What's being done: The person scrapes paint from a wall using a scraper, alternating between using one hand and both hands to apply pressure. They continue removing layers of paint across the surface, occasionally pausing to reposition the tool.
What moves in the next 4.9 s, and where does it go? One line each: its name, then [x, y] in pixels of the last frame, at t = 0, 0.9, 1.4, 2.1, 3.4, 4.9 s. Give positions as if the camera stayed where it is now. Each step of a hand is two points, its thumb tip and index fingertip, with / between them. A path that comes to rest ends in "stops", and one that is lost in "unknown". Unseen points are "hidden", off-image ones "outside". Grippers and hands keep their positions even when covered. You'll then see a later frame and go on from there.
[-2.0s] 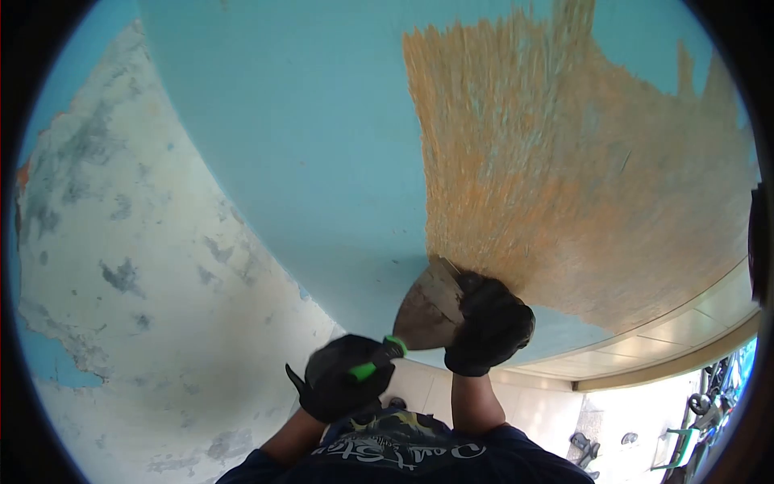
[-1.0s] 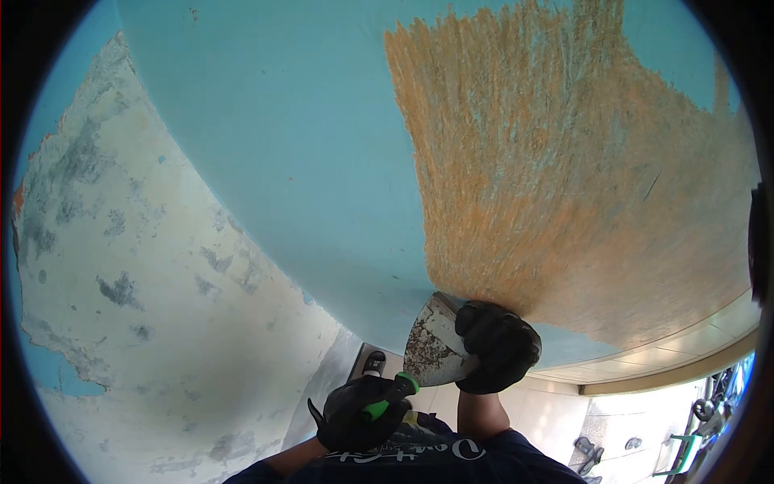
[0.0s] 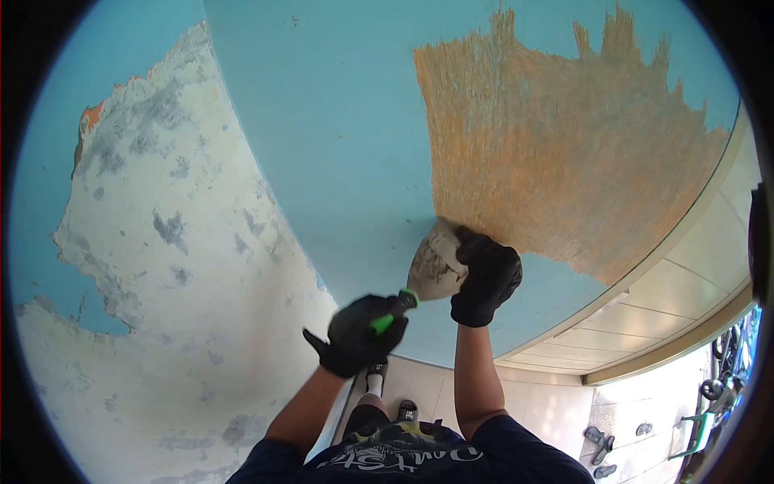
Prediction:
left hand: [401, 321]/[395, 307] [403, 319]/[398, 301] [403, 332]/[394, 315] [410, 334]/[402, 313] [405, 323]/[397, 309] [410, 336]/[402, 314]

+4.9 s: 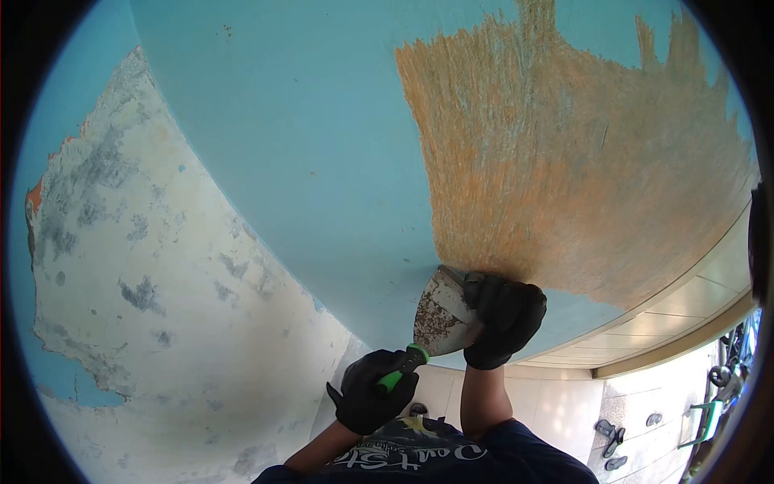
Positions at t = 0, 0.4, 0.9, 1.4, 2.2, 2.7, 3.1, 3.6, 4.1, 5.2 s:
metal scraper with green and black handle: [435, 330] [436, 329] [432, 319] [434, 328] [426, 317] [431, 318] [437, 334] [433, 318] [444, 329] [446, 406]
left hand: [414, 380]/[404, 361] [418, 378]/[406, 360] [407, 367]/[397, 347] [411, 366]/[402, 353] [395, 359]/[382, 343] [408, 364]/[393, 346] [410, 382]/[399, 362] [409, 369]/[395, 348] [427, 383]/[410, 367] [471, 431]/[461, 399]
right hand: [531, 291]/[514, 322] [547, 292]/[517, 324] [542, 285]/[507, 312] [538, 280]/[512, 317] [538, 278]/[514, 311] [534, 271]/[512, 309] [547, 281]/[525, 318] [546, 274]/[518, 309] [544, 266]/[524, 308] [450, 436]/[472, 401]

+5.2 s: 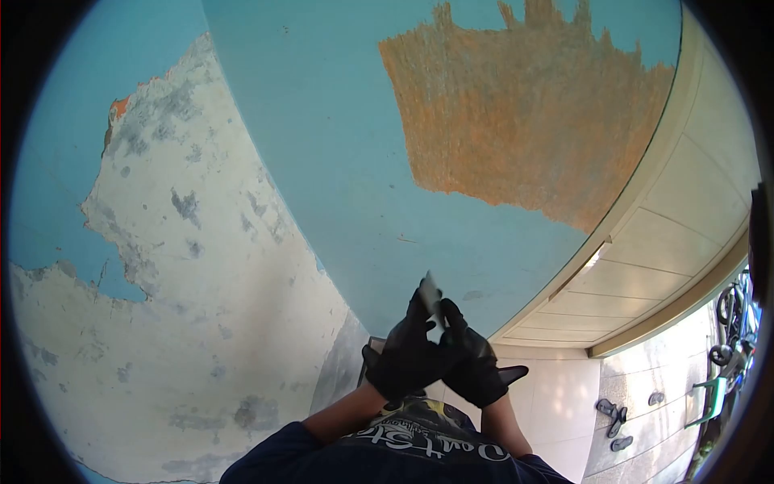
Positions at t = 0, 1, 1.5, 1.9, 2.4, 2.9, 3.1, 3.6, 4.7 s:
metal scraper with green and black handle: [432, 305] [439, 233] [439, 234] [439, 202] [438, 234] [435, 225] [441, 200] [415, 254] [419, 227]
left hand: [457, 325]/[443, 293] [433, 199]/[453, 218] [435, 199]/[453, 218] [432, 162]/[450, 186] [434, 200]/[450, 223] [434, 191]/[449, 214] [433, 156]/[449, 186] [418, 269]/[425, 265] [411, 266]/[409, 236]
right hand: [440, 344]/[454, 301] [423, 284]/[437, 258] [418, 286]/[427, 270] [408, 264]/[422, 240] [415, 284]/[431, 262] [409, 278]/[427, 255] [405, 263]/[424, 238] [432, 236]/[423, 211] [459, 202]/[447, 207]

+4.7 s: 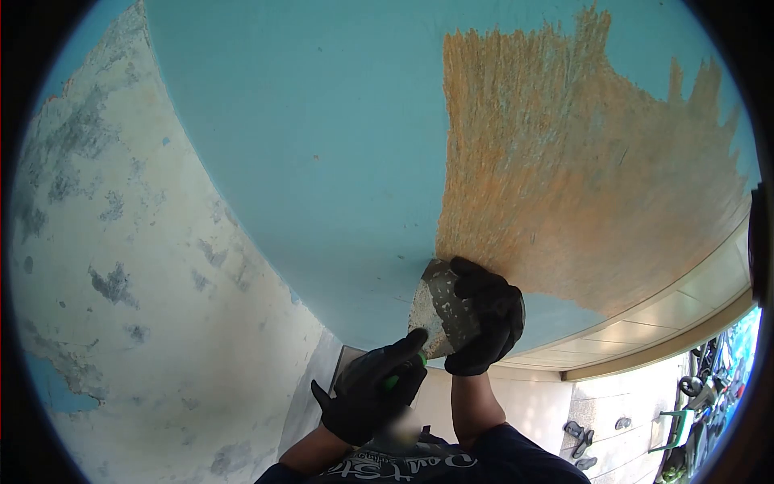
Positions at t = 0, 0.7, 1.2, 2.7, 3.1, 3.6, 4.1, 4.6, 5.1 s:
metal scraper with green and black handle: [435, 327] [438, 326] [438, 324] [437, 327] [437, 322] [438, 324] [443, 312] [516, 333] [493, 313]
left hand: [418, 370]/[420, 336] [422, 369]/[424, 332] [421, 367]/[423, 335] [421, 369]/[424, 339] [422, 362]/[422, 331] [424, 363]/[424, 334] [422, 355]/[424, 323] [466, 414]/[475, 369] [420, 419]/[426, 381]
right hand: [496, 307]/[478, 306] [495, 300]/[481, 308] [494, 299]/[481, 307] [489, 306]/[480, 321] [493, 296]/[483, 316] [494, 300]/[484, 320] [495, 297]/[487, 298] [515, 342]/[487, 339] [479, 325]/[468, 338]

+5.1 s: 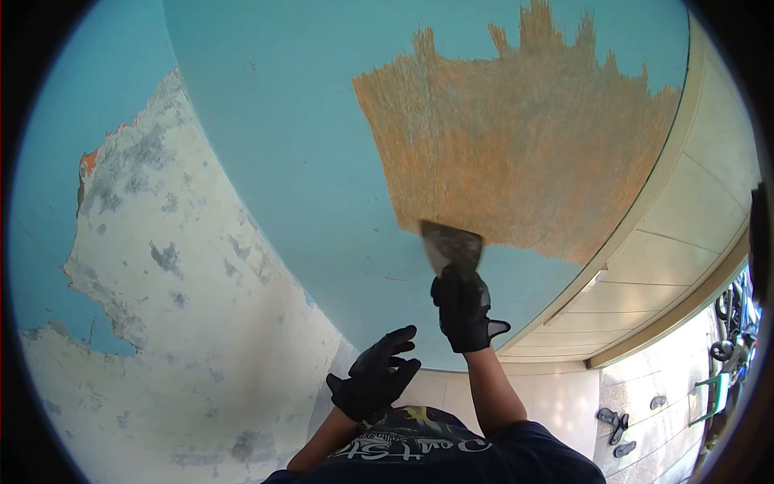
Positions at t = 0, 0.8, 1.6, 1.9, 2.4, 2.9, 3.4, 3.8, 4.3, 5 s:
metal scraper with green and black handle: [455, 264] [424, 337] [386, 271] [383, 268] [387, 267] [381, 236] [382, 276] [388, 268] [387, 250] [388, 266]
left hand: [412, 371]/[411, 333] [422, 396]/[424, 378] [376, 335]/[359, 289] [372, 329]/[364, 293] [377, 328]/[371, 294] [368, 295]/[362, 263] [372, 342]/[365, 305] [375, 331]/[370, 296] [371, 319]/[369, 282] [377, 329]/[371, 295]
right hand: [444, 274]/[440, 289] [422, 340]/[408, 342] [402, 272]/[389, 245] [393, 269]/[382, 238] [393, 265]/[389, 243] [393, 229]/[391, 209] [392, 271]/[391, 250] [397, 262]/[395, 245] [399, 246]/[401, 222] [397, 261]/[397, 242]

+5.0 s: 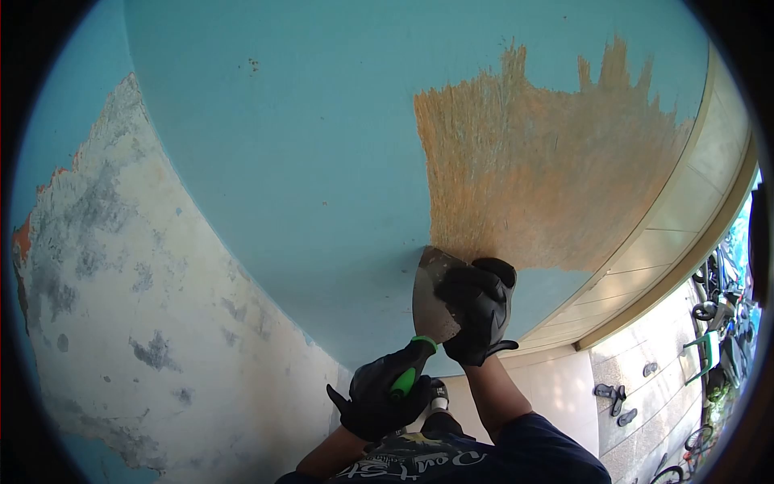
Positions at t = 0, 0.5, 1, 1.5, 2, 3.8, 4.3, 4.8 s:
metal scraper with green and black handle: [433, 315] [455, 303] [435, 311] [431, 257] [474, 371] hidden hidden hidden
left hand: [428, 381]/[420, 349] [440, 379]/[438, 343] [428, 376]/[420, 345] [414, 349]/[401, 316] [449, 428]/[451, 400] [363, 479]/[374, 466] [388, 414]/[388, 406] [379, 420]/[388, 420]
right hand: [442, 307]/[443, 289] [468, 291]/[473, 273] [442, 303]/[443, 289] [467, 235]/[518, 189] [449, 404]/[438, 390] [465, 423]/[465, 430] [467, 435]/[466, 432] [446, 443]/[453, 438]

